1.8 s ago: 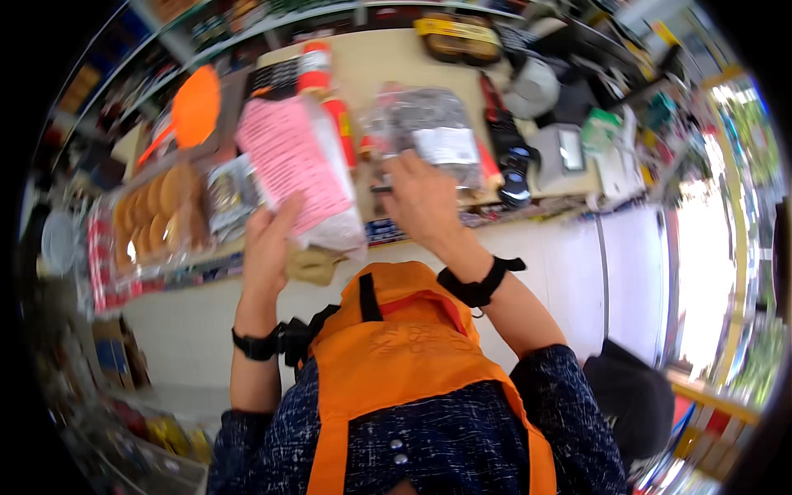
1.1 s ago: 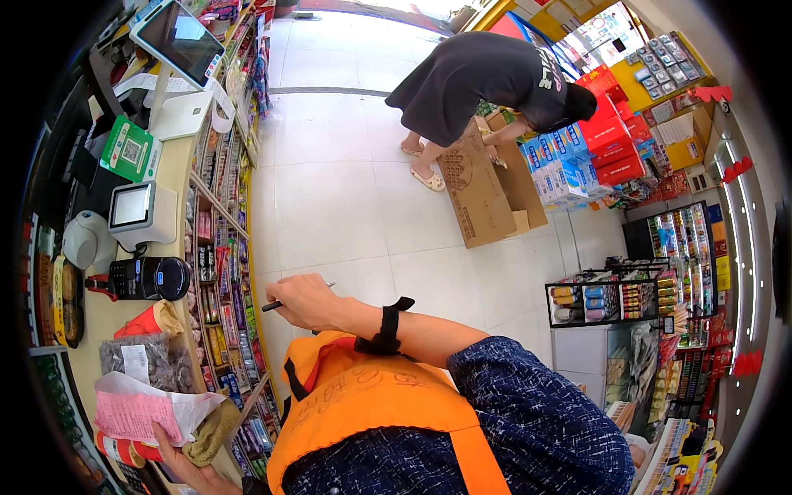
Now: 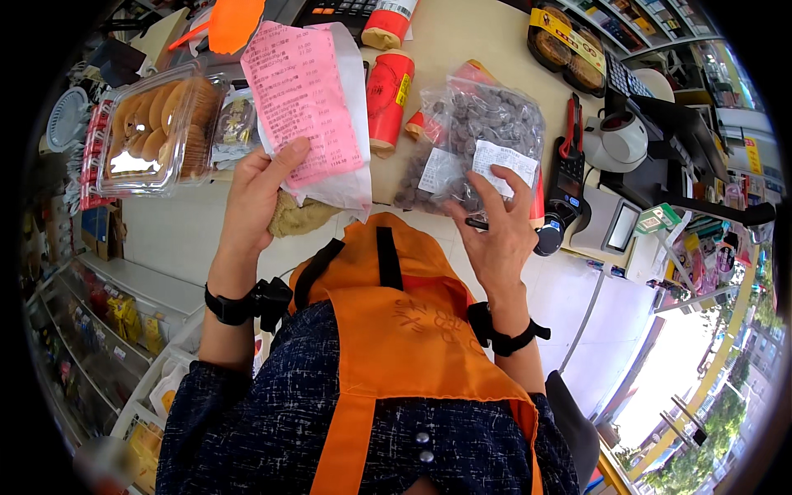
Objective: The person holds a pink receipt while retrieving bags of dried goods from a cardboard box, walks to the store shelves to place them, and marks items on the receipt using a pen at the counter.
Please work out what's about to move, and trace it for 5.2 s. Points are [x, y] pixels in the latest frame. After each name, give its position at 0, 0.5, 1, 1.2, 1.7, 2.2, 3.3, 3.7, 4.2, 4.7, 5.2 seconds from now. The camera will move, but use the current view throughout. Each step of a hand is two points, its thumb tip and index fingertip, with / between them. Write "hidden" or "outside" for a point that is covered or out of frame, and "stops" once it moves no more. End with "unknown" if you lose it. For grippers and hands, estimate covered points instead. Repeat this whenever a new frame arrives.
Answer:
pink receipt with white sheet: [307, 105] [350, 86] [433, 70] [445, 74] [451, 73] [452, 72] [443, 68] [443, 71] [434, 70] [421, 72] [420, 70]
olive green cloth: [301, 215] [322, 190] [381, 157] [389, 151] [396, 148] [395, 145] [382, 153] [383, 152] [374, 157] [365, 162] [366, 161]
black pen: [478, 224] [458, 227] [461, 229] [463, 229] [473, 237] [488, 231] [477, 221] stops
clear bag of dark dried fruit: [493, 142] [485, 146] [491, 155] [490, 154] [494, 160] stops
left hand: [299, 145]/[313, 137] [336, 99]/[353, 99] [425, 76]/[435, 80] [438, 78]/[444, 85] [444, 78]/[445, 81] [444, 74]/[444, 76] [438, 77]/[439, 77] [436, 74]/[440, 75] [426, 75]/[431, 75] [412, 75]/[419, 78] [410, 79]/[415, 78]
right hand: [458, 207]/[478, 179] [454, 218]/[457, 192] [454, 215]/[454, 200] [457, 215]/[456, 202] [461, 219]/[459, 214] [477, 200]/[490, 177] [469, 201]/[492, 170] [466, 201]/[488, 173] [465, 202]/[483, 174] stops

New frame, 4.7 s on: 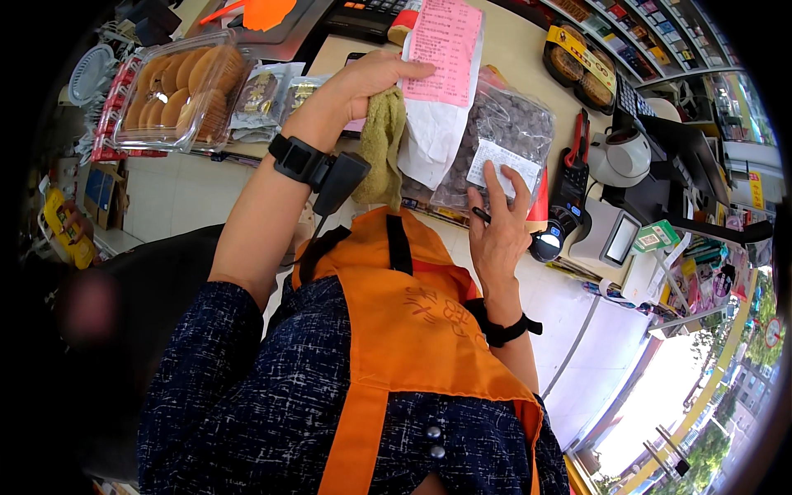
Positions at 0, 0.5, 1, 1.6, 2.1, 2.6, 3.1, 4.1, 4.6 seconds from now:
pink receipt with white sheet: [443, 68] [443, 66] [435, 72] [430, 74] [458, 93] [473, 96] [476, 94] [462, 80] [467, 78]
olive green cloth: [381, 146] [382, 145] [373, 155] [367, 163] [376, 178] [385, 181] stops
black pen: [481, 215] [482, 215] [482, 214] [484, 215] [513, 208] [513, 192] [514, 190] [524, 210] [519, 209]
left hand: [435, 69]/[441, 74] [432, 72]/[437, 74] [424, 79]/[427, 85] [420, 87]/[427, 93] [441, 110]/[447, 114] [449, 120]/[456, 122] [447, 130]/[455, 127] [440, 120]/[452, 111] [443, 119]/[452, 112]
right hand: [474, 195]/[490, 168] [475, 194]/[490, 168] [475, 195]/[490, 168] [477, 198]/[491, 167] [485, 179]/[506, 160] [479, 165]/[503, 154] [482, 165]/[504, 152] [506, 189]/[522, 172] [496, 192]/[517, 177]

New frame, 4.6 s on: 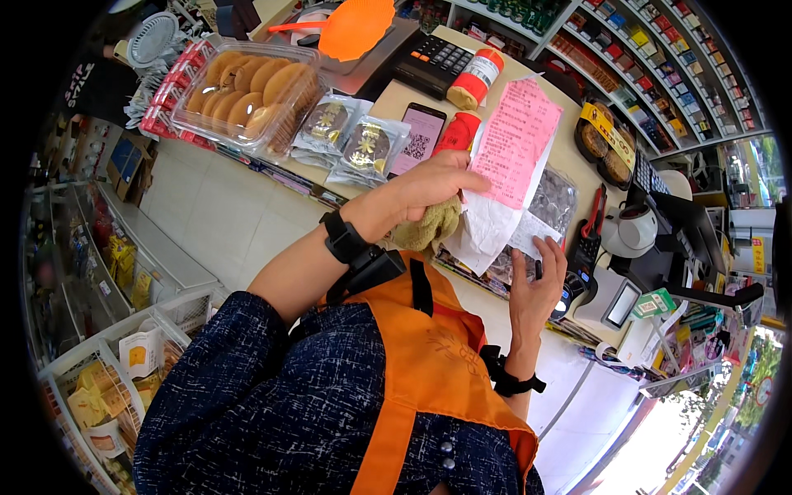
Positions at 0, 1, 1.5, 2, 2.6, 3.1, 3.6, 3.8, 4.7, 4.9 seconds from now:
pink receipt with white sheet: [515, 151] [515, 150] [515, 149] [514, 150] [515, 150] [514, 149] [517, 148] [515, 148] [504, 266] [522, 369]
olive green cloth: [428, 225] [428, 225] [429, 225] [428, 225] [429, 225] [428, 226] [431, 225] [430, 226] [459, 309] [478, 380]
black pen: [538, 270] [537, 270] [537, 269] [537, 270] [538, 270] [537, 270] [538, 269] [539, 270] [494, 400] [407, 457]
left hand: [490, 184]/[496, 178] [492, 184]/[500, 176] [491, 183]/[498, 178] [492, 181]/[497, 178] [491, 183]/[496, 179] [492, 182]/[497, 177] [493, 181]/[502, 175] [491, 182]/[498, 177] [504, 286]/[488, 287] [513, 382]/[498, 377]

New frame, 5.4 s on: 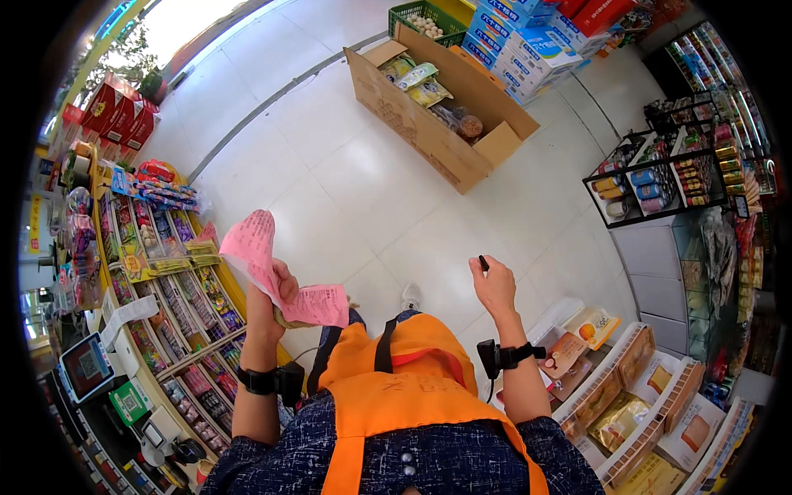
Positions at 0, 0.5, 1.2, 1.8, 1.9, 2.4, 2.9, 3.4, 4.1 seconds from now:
pink receipt with white sheet: [257, 257] [331, 53] [386, 49] [428, 80] [432, 79] [426, 75] [403, 58] [400, 57] [418, 34]
olive green cloth: [290, 318] [331, 85] [384, 70] [408, 65] [411, 65] [403, 62] hidden hidden hidden
black pen: [484, 264] [502, 134] [473, 106] [454, 90] [449, 78] [444, 69] hidden hidden [507, 47]
clear bag of dark dried fruit: [445, 116] [445, 116] [449, 121] [458, 80] [454, 69] [420, 69] [396, 64] [394, 62] [415, 22]
clear bag of dark dried fruit: hidden hidden [456, 123] [456, 123] [456, 123] [456, 123] [456, 123] [453, 116] [488, 44]
left hand: [268, 263]/[278, 274] [334, 55]/[344, 65] [405, 58]/[401, 64] [425, 82]/[431, 74] [429, 82]/[436, 74] [415, 70]/[411, 70] [393, 55]/[390, 63] [392, 53]/[386, 59] [415, 19]/[411, 31]
right hand: [473, 260]/[479, 270] [491, 130]/[491, 138] [455, 128]/[454, 136] [447, 84]/[445, 91] [441, 72]/[439, 78] [436, 63]/[435, 69] [462, 121]/[463, 119] [458, 120]/[458, 122] [497, 44]/[500, 49]

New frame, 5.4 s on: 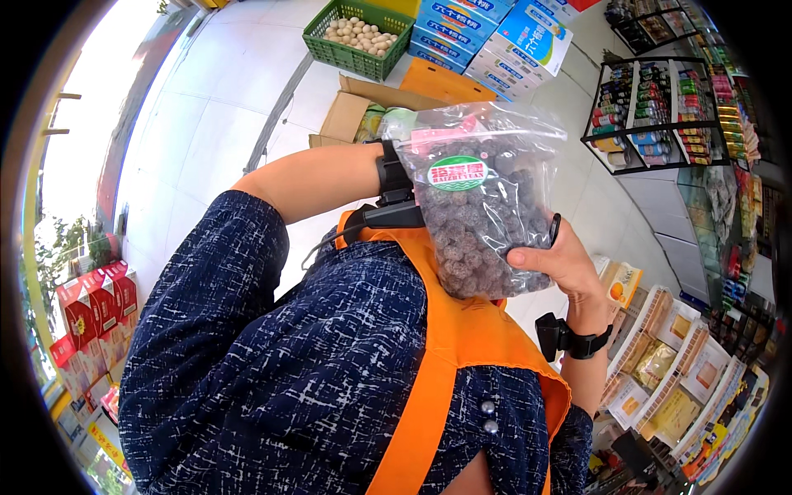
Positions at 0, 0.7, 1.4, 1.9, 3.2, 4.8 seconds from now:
pink receipt with white sheet: [439, 131] [419, 75] [539, 163] [494, 326] [554, 433] [579, 466]
black pen: [554, 228] [588, 256] hidden hidden hidden hidden
clear bag of dark dried fruit: hidden [491, 128] [543, 214] [568, 268] [582, 443] [577, 475]
clear bag of dark dried fruit: [483, 204] [558, 210] [562, 282] [562, 328] [546, 459] [564, 481]
left hand: [479, 158]/[487, 177] [505, 112]/[454, 122] [599, 267]/[586, 267] [551, 328]/[560, 277] [558, 456]/[559, 446] [578, 475]/[578, 470]
right hand: [510, 257]/[508, 199] [561, 244]/[564, 220] [558, 263]/[543, 230] [561, 337]/[556, 304] [549, 462]/[554, 448] [559, 488]/[558, 480]

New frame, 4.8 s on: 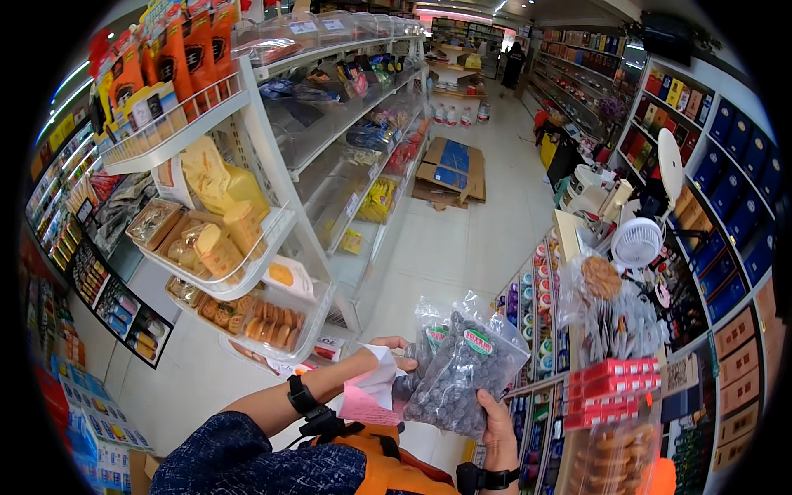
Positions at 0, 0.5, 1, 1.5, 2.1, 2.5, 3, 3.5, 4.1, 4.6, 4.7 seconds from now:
pink receipt with white sheet: [371, 390] [438, 224] [451, 159] [453, 123] [443, 102] [427, 97] [421, 90] [439, 85] [447, 88] [430, 89] [425, 87]
olive green cloth: hidden hidden hidden hidden hidden [439, 110] [429, 97] hidden hidden [437, 97] [429, 94]
black pen: hidden hidden hidden hidden [501, 128] [505, 143] hidden hidden hidden [480, 111] [481, 115]
clear bag of dark dried fruit: [465, 371] [486, 216] [484, 159] [477, 123] [456, 101] [439, 97] [431, 87] [449, 88] [457, 91] [438, 88] [431, 85]
left hand: [416, 359]/[411, 358] [477, 208]/[479, 219] [472, 153]/[472, 159] [473, 120]/[466, 126] [454, 97]/[455, 105] [434, 98]/[432, 100] [430, 89]/[429, 92] [449, 82]/[444, 84] [457, 85]/[455, 90] [439, 98]/[437, 89] [433, 95]/[432, 87]
right hand: [477, 391]/[476, 375] [494, 222]/[490, 218] [495, 154]/[496, 156] [481, 124]/[483, 126] [493, 125]/[493, 129] [497, 141]/[497, 146] [485, 129]/[485, 135] [463, 94]/[457, 99] [468, 96]/[462, 103] [474, 108]/[471, 114] [475, 112]/[472, 118]

